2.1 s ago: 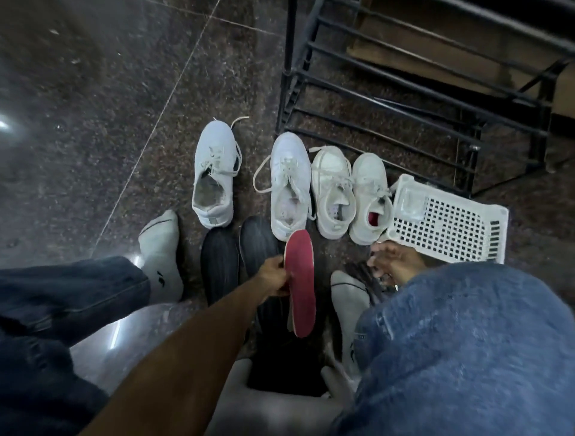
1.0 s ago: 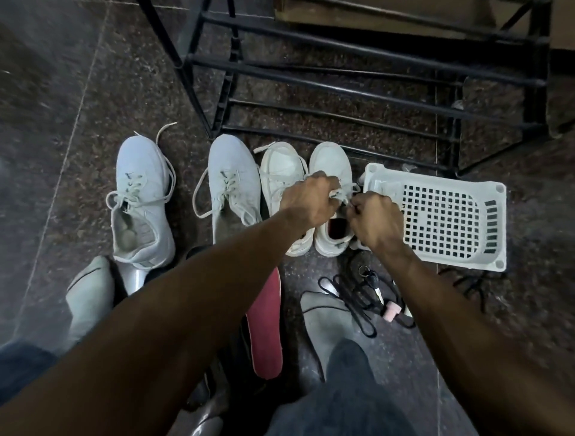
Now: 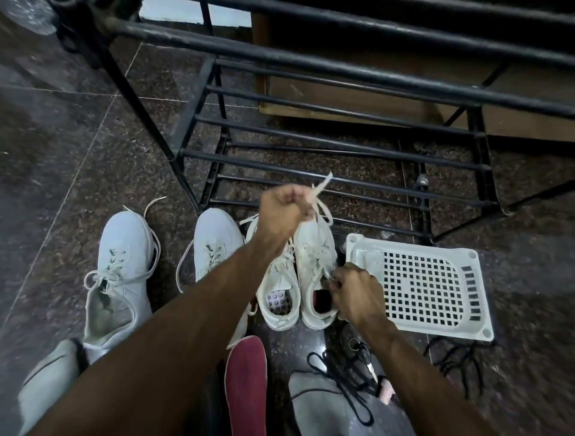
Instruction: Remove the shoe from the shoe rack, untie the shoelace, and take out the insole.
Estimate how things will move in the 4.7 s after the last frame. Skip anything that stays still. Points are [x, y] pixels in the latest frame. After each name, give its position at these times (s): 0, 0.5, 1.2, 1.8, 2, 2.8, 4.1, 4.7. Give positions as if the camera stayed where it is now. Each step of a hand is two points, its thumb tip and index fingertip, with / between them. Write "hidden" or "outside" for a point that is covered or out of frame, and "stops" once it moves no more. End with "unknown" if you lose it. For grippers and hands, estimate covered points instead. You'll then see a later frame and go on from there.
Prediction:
left hand: [309, 203]/[315, 202] [327, 276]/[307, 265] [301, 283]/[312, 272] [316, 271]/[307, 278] [318, 270]/[306, 276] [315, 263]/[318, 260] stops
right hand: [327, 278]/[329, 278] [334, 274]/[335, 279] [344, 270]/[349, 278] [337, 274]/[340, 281] [338, 276]/[335, 272] [311, 281]/[303, 284] [299, 277]/[298, 277] [306, 272]/[306, 278]

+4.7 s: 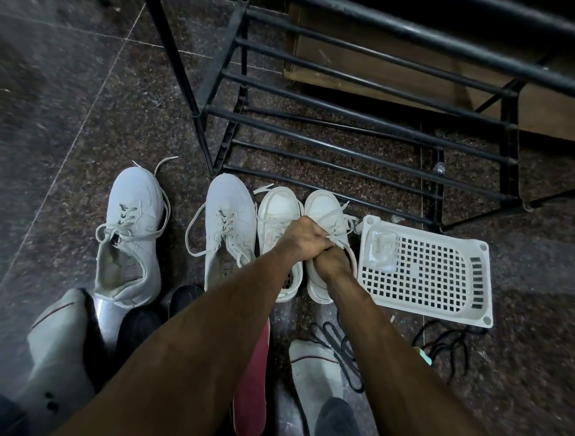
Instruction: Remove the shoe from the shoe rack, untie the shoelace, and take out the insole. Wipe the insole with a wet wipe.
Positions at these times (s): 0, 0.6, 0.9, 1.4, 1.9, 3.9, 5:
pink insole: hidden hidden hidden [331, 270] [390, 300] [296, 363] [296, 363]
left hand: [327, 242]/[328, 238] [326, 244]/[329, 243] [328, 247]/[329, 247] [329, 247]/[327, 252] [334, 240]/[338, 236] [234, 359]/[238, 351] [221, 376]/[226, 370]
right hand: [316, 248]/[314, 254] [325, 258]/[324, 260] [325, 257]/[326, 262] [331, 258]/[336, 257] [409, 321]/[419, 334] [395, 364]/[400, 347] unknown

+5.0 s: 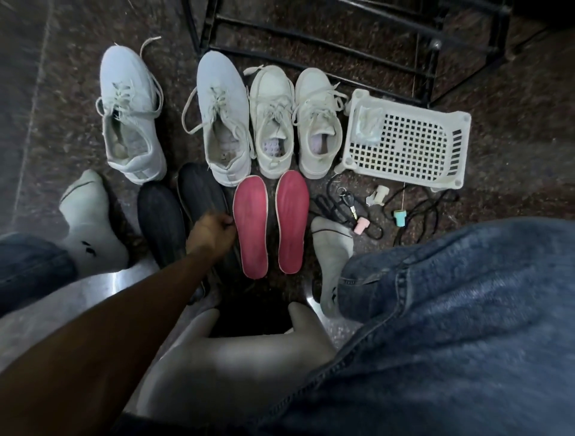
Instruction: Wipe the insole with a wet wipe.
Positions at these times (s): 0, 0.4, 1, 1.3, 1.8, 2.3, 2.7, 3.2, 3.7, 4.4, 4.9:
pink insole: [252, 226] [252, 226] [252, 226] [252, 226] [252, 226] [239, 214] [227, 163] [200, 88] [172, 87] [195, 156] [216, 179]
white wet wipe: [368, 124] [368, 124] [368, 124] [368, 124] [364, 123] [379, 115] [392, 14] [227, 75] [213, 78] [193, 113] [230, 90]
left hand: [229, 226]/[233, 225] [239, 247]/[241, 244] [231, 228]/[233, 224] [235, 214]/[238, 211] [243, 207]/[240, 208] [222, 196]/[224, 202] [190, 130]/[191, 150] [142, 55]/[150, 71] [114, 32]/[205, 43] [186, 110]/[237, 108] [188, 128]/[252, 147]

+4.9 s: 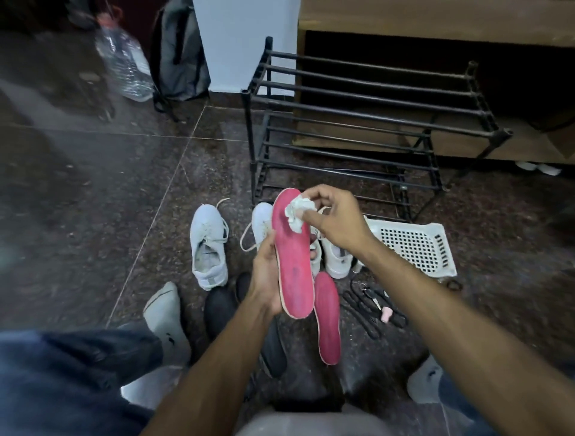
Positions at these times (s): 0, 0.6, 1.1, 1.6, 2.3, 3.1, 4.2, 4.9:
pink insole: [294, 253] [298, 256] [301, 257] [303, 266] [300, 265] [292, 257] [268, 237] [286, 239]
white wet wipe: [298, 213] [300, 220] [299, 233] [304, 217] [294, 261] [288, 274] [300, 307] [277, 254]
left hand: [279, 230]/[312, 236] [292, 235]/[316, 245] [291, 234]/[316, 246] [296, 241]/[321, 254] [290, 243]/[316, 247] [280, 232]/[320, 239] [254, 216]/[281, 208] [271, 229]/[311, 232]
right hand: [301, 214]/[300, 203] [302, 221]/[300, 220] [303, 228]/[295, 221] [304, 217]/[303, 215] [296, 264]/[291, 268] [286, 276]/[280, 270] [293, 309]/[290, 304] [280, 253]/[275, 248]

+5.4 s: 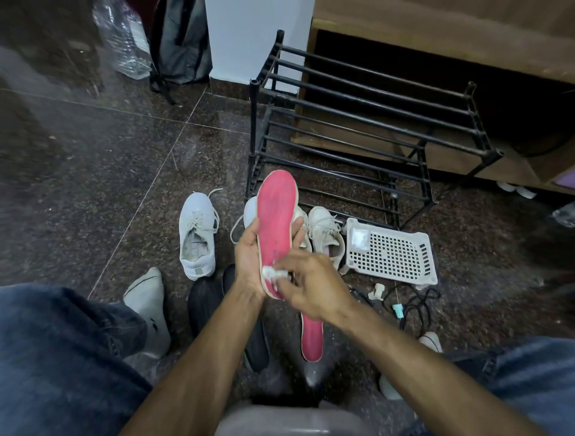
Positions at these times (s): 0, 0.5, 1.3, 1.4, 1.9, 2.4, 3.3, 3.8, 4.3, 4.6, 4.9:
pink insole: [276, 234] [272, 230] [286, 232] [283, 229] [282, 230] [274, 220] [299, 284] [302, 291] [303, 302] [298, 296] [305, 301]
white wet wipe: [273, 274] [279, 285] [287, 240] [285, 241] [279, 250] [277, 256] [294, 219] [294, 231] [297, 222] [277, 266] [303, 220]
left hand: [265, 219]/[296, 219] [266, 214]/[295, 214] [275, 225]/[306, 230] [270, 221]/[304, 226] [269, 220]/[305, 221] [260, 214]/[299, 217] [284, 224]/[307, 223] [285, 224]/[310, 229] [290, 232]/[317, 238] [279, 231]/[296, 246] [293, 233]/[321, 241]
right hand: [278, 276]/[269, 267] [280, 288]/[274, 282] [289, 237]/[289, 237] [289, 242]/[285, 239] [282, 250]/[278, 245] [274, 255]/[273, 252] [300, 214]/[300, 214] [295, 225]/[292, 223] [295, 217]/[293, 213] [282, 270]/[274, 262] [299, 214]/[298, 209]

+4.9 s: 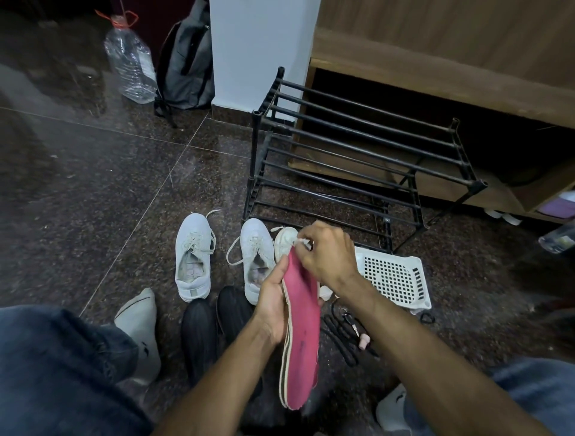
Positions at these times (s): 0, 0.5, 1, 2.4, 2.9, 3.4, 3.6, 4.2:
pink insole: [302, 324] [296, 316] [280, 295] [304, 294] [293, 288] [295, 290] [294, 288] [298, 294]
white wet wipe: [301, 243] [294, 243] [300, 289] [311, 230] [295, 289] [305, 267] [296, 277] [304, 260]
left hand: [291, 256]/[318, 264] [284, 250]/[308, 254] [253, 241]/[290, 243] [296, 265]/[304, 270] [286, 265]/[311, 269] [292, 261]/[308, 268] [286, 264]/[313, 267] [295, 266]/[311, 269]
right hand: [297, 237]/[296, 232] [298, 239]/[296, 235] [302, 297]/[302, 291] [314, 229]/[313, 225] [296, 294]/[294, 292] [306, 251]/[320, 266] [290, 280]/[299, 269] [308, 257]/[314, 263]

